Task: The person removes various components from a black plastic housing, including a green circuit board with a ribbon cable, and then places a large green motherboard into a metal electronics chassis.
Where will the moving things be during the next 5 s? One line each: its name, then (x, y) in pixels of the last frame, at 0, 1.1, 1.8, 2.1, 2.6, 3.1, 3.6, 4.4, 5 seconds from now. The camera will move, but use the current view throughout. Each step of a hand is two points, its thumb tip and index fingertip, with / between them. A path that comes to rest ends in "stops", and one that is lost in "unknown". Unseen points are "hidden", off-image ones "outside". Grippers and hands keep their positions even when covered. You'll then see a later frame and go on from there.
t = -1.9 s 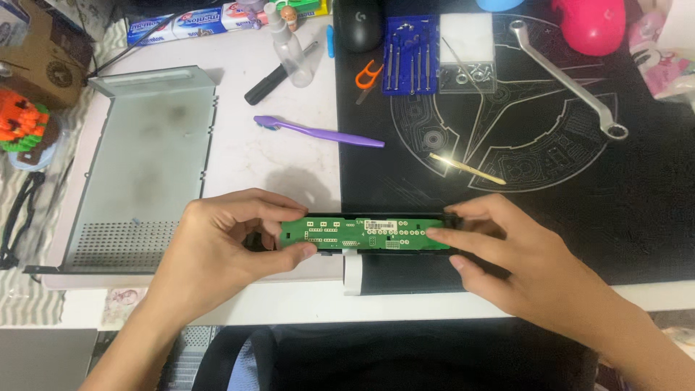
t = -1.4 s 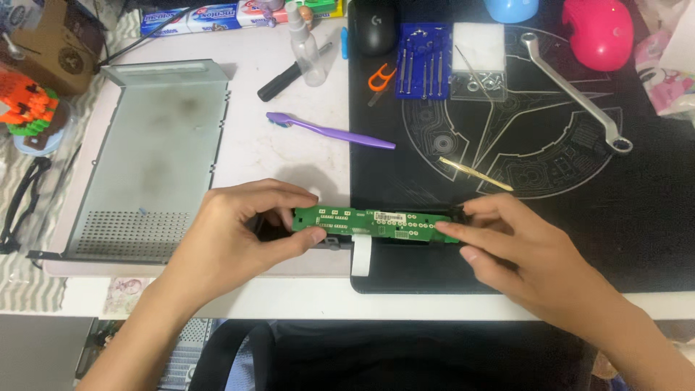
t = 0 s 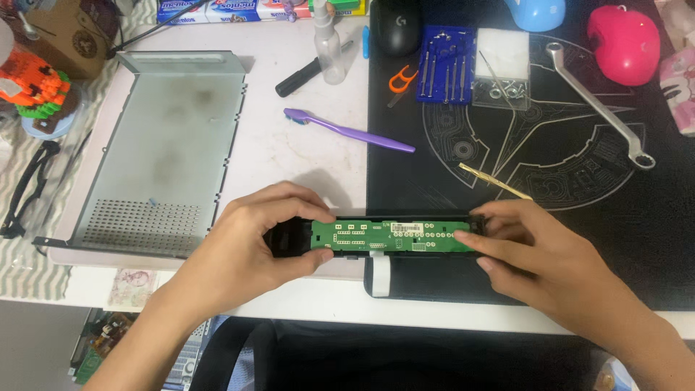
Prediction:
black plastic front panel housing: (371, 236) (380, 240) (384, 243) (373, 245) (376, 244) (379, 242) (378, 245) (371, 246) (372, 246)
left hand: (327, 256)/(336, 227) (314, 260)/(335, 233) (306, 263)/(316, 217) (314, 264)/(323, 216) (316, 263)/(331, 217) (314, 263)/(332, 218) (314, 264)/(329, 223) (311, 266)/(323, 223) (305, 266)/(315, 230)
right hand: (486, 266)/(457, 240) (502, 272)/(462, 239) (489, 265)/(464, 239) (475, 244)/(468, 203) (458, 234)/(447, 224) (460, 236)/(451, 230) (440, 255)/(433, 202) (426, 248)/(420, 213) (403, 251)/(405, 218)

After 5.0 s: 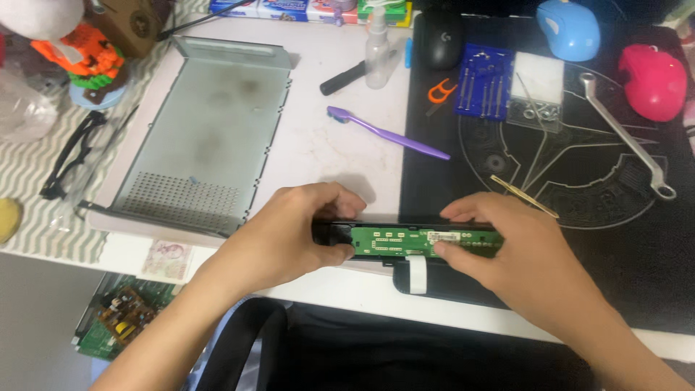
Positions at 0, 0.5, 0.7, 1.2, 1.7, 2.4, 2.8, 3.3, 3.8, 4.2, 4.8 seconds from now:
black plastic front panel housing: (410, 241) (398, 245) (397, 247) (395, 246) (397, 245) (424, 208) (400, 201) (402, 203) (445, 188) (408, 141) (458, 197)
narrow green circuit board with ribbon cable: (430, 242) (430, 249) (429, 250) (428, 249) (427, 247) (439, 209) (413, 202) (415, 204) (458, 189) hidden hidden
left hand: (347, 253)/(358, 220) (349, 265)/(353, 241) (346, 266)/(354, 244) (347, 261)/(356, 242) (348, 261)/(358, 243) (373, 218)/(377, 191) (351, 210)/(364, 186) (358, 214)/(364, 191) (444, 275)/(457, 177) (430, 167)/(376, 166) (392, 210)/(396, 203)
right hand: (439, 249)/(442, 219) (444, 258)/(455, 236) (444, 256)/(454, 235) (440, 258)/(451, 235) (467, 255)/(468, 221) (483, 206)/(479, 192) (490, 216)/(477, 182) (489, 213)/(479, 186) (547, 188)/(509, 160) (601, 129)/(482, 114) (513, 252)/(530, 188)

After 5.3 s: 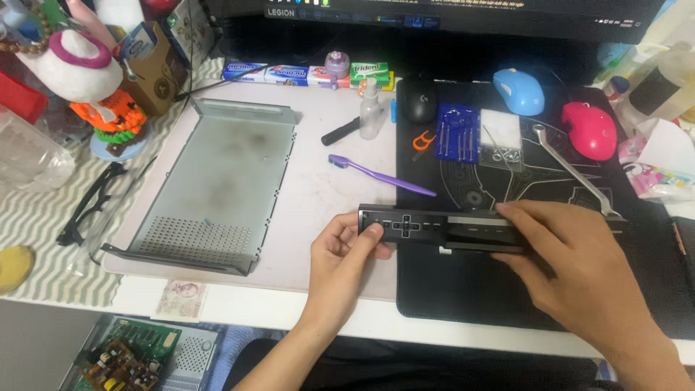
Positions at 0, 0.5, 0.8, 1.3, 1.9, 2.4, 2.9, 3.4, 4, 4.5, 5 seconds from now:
black plastic front panel housing: (447, 229) (442, 233) (440, 235) (436, 237) (438, 237) (431, 239) (427, 242) (429, 238) (421, 241) (416, 242) (421, 236)
left hand: (378, 226)/(379, 222) (370, 229)/(367, 235) (380, 228)/(365, 237) (378, 233)/(368, 234) (380, 232)/(365, 232) (376, 232)/(359, 232) (384, 230)/(358, 232) (386, 238)/(360, 226) (388, 235)/(358, 225) (396, 237)/(353, 221) (396, 263)/(346, 207)
right hand: (499, 249)/(500, 207) (498, 253)/(499, 213) (495, 256)/(497, 216) (492, 258)/(496, 221) (492, 261)/(492, 221) (483, 265)/(482, 226) (479, 267)/(481, 229) (481, 267)/(484, 225) (469, 270)/(476, 232) (467, 268)/(481, 234) (467, 280)/(494, 218)

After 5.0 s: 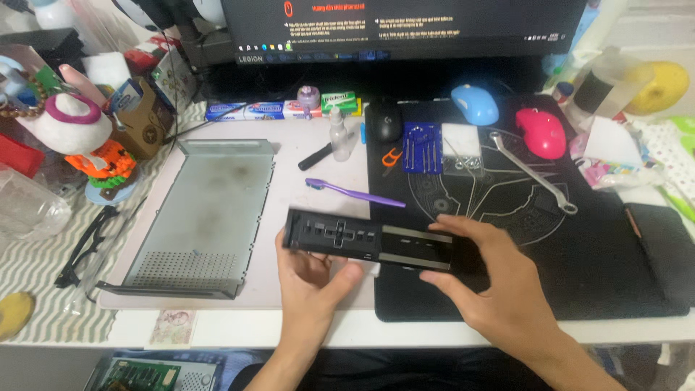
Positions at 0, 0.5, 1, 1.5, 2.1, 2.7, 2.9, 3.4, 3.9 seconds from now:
black plastic front panel housing: (382, 243) (397, 233) (379, 259) (373, 258) (369, 258) (373, 256) (376, 256) (382, 256) (382, 256)
narrow green circuit board with ribbon cable: hidden (409, 226) (408, 256) (399, 255) (396, 254) (400, 254) (401, 255) stops
left hand: (356, 269)/(310, 224) (358, 284)/(345, 232) (356, 281)/(347, 269) (357, 282)/(355, 256) (292, 286)/(291, 231) (289, 282)/(276, 275) (291, 279)/(284, 269) (165, 256)/(166, 253) (188, 257)/(191, 250)
right hand: (426, 278)/(442, 220) (375, 288)/(366, 263) (464, 251)/(457, 230) (457, 253)/(457, 235) (443, 274)/(436, 262) (449, 277)/(444, 265) (443, 273)/(444, 264) (461, 260)/(459, 231) (432, 248)/(424, 236)

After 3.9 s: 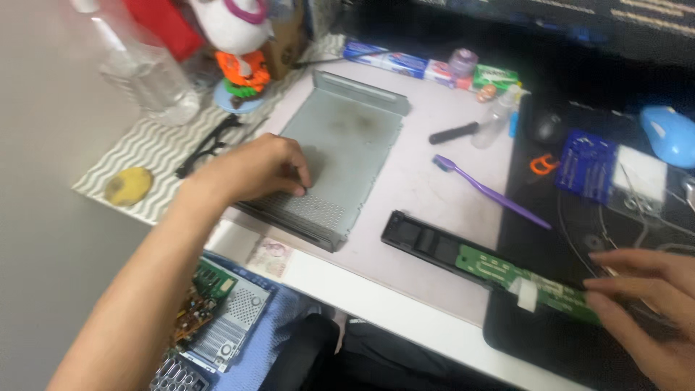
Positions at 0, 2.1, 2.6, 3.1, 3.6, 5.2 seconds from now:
black plastic front panel housing: (497, 273) (481, 252) (492, 255) (484, 251) (490, 255) (475, 250)
narrow green circuit board with ribbon cable: (532, 286) (509, 263) (519, 266) (517, 262) (524, 267) (515, 265)
large green motherboard: (208, 293) (182, 296) (181, 295) hidden hidden hidden
brown power supply board: (198, 310) (185, 306) (183, 302) hidden hidden hidden
left hand: (300, 195)/(304, 189) (166, 298)/(163, 314) (143, 331)/(157, 342) unknown
right hand: (594, 298)/(586, 279) (507, 304)/(504, 226) (519, 314)/(522, 226) (502, 302)/(505, 224) (523, 307)/(533, 223) (504, 289)/(503, 228)

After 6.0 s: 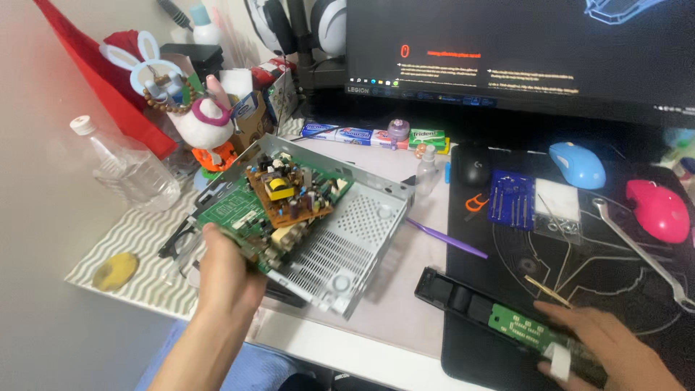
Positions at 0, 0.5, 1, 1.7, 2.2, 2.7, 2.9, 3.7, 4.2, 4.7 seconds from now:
black plastic front panel housing: (519, 326) (497, 314) stops
narrow green circuit board with ribbon cable: (552, 342) (519, 328) (519, 328) (519, 328) (519, 328) (519, 328) (519, 328) (519, 328) (519, 328) hidden
perforated metal chassis: (309, 223) (291, 221) (297, 222) (292, 227) (302, 225) stops
large green motherboard: (271, 209) (256, 214) (261, 218) (263, 221) (273, 223) (277, 223) (277, 222) (250, 210) (206, 252) (214, 250)
brown power supply board: (287, 192) (275, 194) (281, 199) (282, 202) (285, 203) (292, 197) (297, 193) (368, 153) (340, 143) (349, 147)
left hand: (210, 226)/(238, 211) (205, 233)/(233, 241) (221, 226)/(245, 241) (180, 199)/(192, 228) (240, 207)/(242, 207) (247, 202)/(239, 204) (247, 201)/(241, 204) (216, 194)/(224, 206) (159, 229)/(183, 243) (169, 226)/(192, 240)
right hand: (547, 375)/(539, 304) (410, 234)/(403, 229) (346, 231)/(364, 219) (354, 235)/(374, 220) (326, 196)/(345, 201) (318, 190)/(322, 203) (313, 179)/(326, 191) (397, 144)/(394, 153) (369, 128)/(371, 130) (373, 128)/(380, 135)

